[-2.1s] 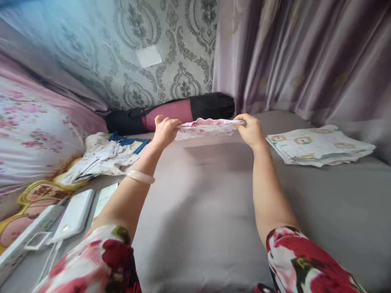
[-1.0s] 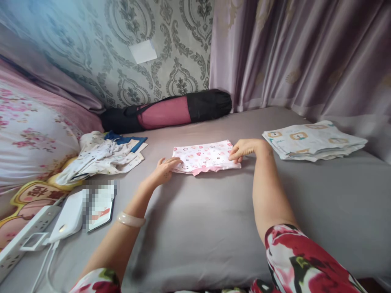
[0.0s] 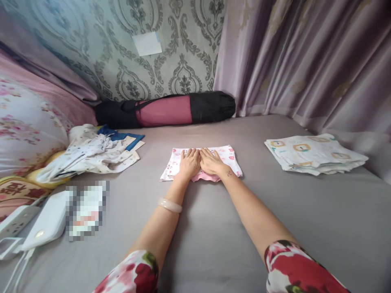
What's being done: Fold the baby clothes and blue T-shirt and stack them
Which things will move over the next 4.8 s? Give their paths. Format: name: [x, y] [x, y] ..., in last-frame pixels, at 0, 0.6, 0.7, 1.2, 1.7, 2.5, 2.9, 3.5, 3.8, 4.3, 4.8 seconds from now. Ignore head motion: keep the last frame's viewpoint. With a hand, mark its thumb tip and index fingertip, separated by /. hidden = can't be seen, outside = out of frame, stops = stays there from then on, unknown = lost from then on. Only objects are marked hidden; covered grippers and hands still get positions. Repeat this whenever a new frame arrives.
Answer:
left hand: [200, 157]/[199, 151] [197, 156]/[194, 151] [195, 155]/[192, 151] [186, 154]/[183, 151] [182, 153]/[179, 151] [185, 153]/[182, 150] [177, 149]/[178, 150] [183, 149]/[181, 147] [192, 150]/[192, 147] [202, 159]/[198, 153] [201, 156]/[200, 148]
right hand: [201, 160]/[200, 151] [203, 158]/[205, 150] [205, 157]/[208, 149] [218, 155]/[222, 148] [225, 152]/[230, 147] [211, 156]/[213, 148] [194, 168]/[196, 158] [180, 184]/[174, 182] [208, 156]/[202, 152] [205, 162]/[205, 154] [206, 156]/[204, 149]

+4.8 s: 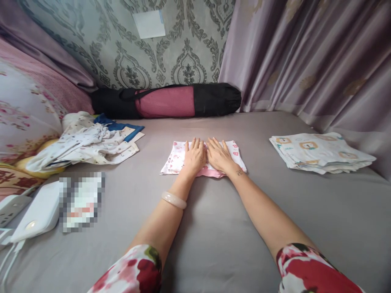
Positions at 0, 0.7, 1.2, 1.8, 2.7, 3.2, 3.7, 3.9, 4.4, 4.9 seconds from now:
left hand: [204, 150]/[203, 142] [200, 149]/[200, 142] [201, 150]/[200, 146] [194, 149]/[190, 146] [184, 147]/[183, 146] [170, 139]/[174, 141] [163, 141]/[163, 141] [162, 143]/[161, 142] [161, 144]/[160, 142] [157, 144]/[156, 142]
right hand: [209, 151]/[206, 143] [214, 150]/[213, 142] [214, 152]/[213, 144] [219, 151]/[220, 144] [228, 148]/[230, 142] [219, 153]/[220, 145] [204, 151]/[207, 144] [200, 151]/[203, 144] [195, 151]/[199, 145] [187, 152]/[191, 145]

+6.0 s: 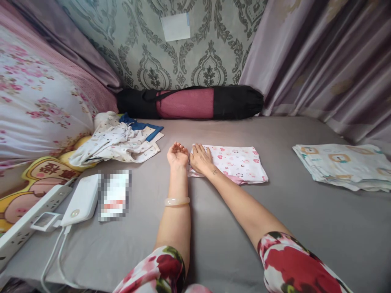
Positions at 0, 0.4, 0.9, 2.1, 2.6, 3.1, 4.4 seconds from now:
left hand: [176, 146]/[175, 144] [175, 145]/[175, 144] [194, 141]/[196, 141] [210, 158]/[214, 154] [209, 158]/[214, 154] [208, 157]/[213, 152] [207, 156]/[211, 151]
right hand: [191, 153]/[193, 145] [189, 158]/[191, 149] [200, 158]/[201, 149] [216, 158]/[216, 149] [224, 158]/[226, 150] [236, 156]/[237, 150] [243, 156]/[246, 151]

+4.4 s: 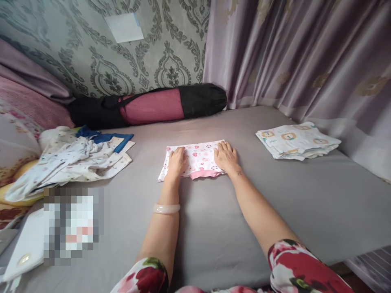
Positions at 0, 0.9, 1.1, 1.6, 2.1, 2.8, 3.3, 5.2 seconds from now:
pink and white patterned baby garment: [199, 160] [199, 159] [199, 159] [199, 159] [200, 159] [248, 150] [306, 132] [298, 135]
left hand: [183, 155]/[186, 150] [168, 155]/[166, 155] [169, 156]/[168, 158] [172, 156]/[169, 161] [172, 159]/[169, 160] [221, 138]/[215, 142] [265, 123]/[257, 128] [269, 147]/[266, 148]
right hand: [216, 149]/[219, 143] [231, 149]/[231, 154] [228, 150]/[229, 155] [225, 151]/[229, 154] [224, 152]/[232, 153] [262, 140]/[269, 142] [311, 120]/[317, 120] [327, 127]/[325, 125]

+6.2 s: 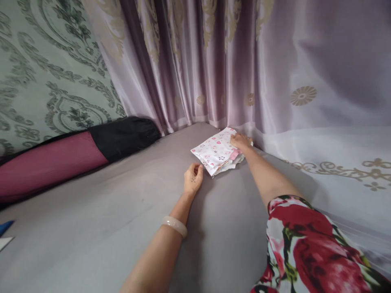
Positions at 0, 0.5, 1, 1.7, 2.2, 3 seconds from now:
left hand: [202, 166]/[202, 167] [201, 167]/[203, 168] [201, 172]/[204, 171] [168, 206]/[168, 195] [139, 210]/[132, 201] [130, 209]/[122, 202]
right hand: [233, 135]/[235, 137] [215, 142]/[218, 140] [216, 144]/[219, 139] [200, 154]/[204, 147] [201, 157]/[204, 149] [168, 186]/[170, 176]

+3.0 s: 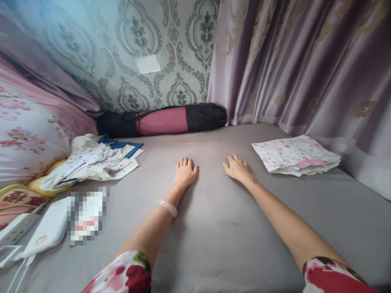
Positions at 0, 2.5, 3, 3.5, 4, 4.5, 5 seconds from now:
white printed baby garment with ties: [87, 162] [87, 162] [88, 156] [114, 151] [155, 152] [183, 161] [185, 168]
left hand: [197, 166]/[192, 160] [68, 172]/[43, 170] [74, 149]/[69, 146] [83, 135]/[97, 128] [135, 123]/[148, 128] [182, 138]/[186, 145] [193, 157]/[185, 149]
right hand: [225, 163]/[228, 158] [202, 167]/[205, 161] [202, 167]/[205, 161] [202, 167]/[205, 161] [205, 165]/[204, 159] [198, 155]/[196, 153] [198, 155]/[196, 155]

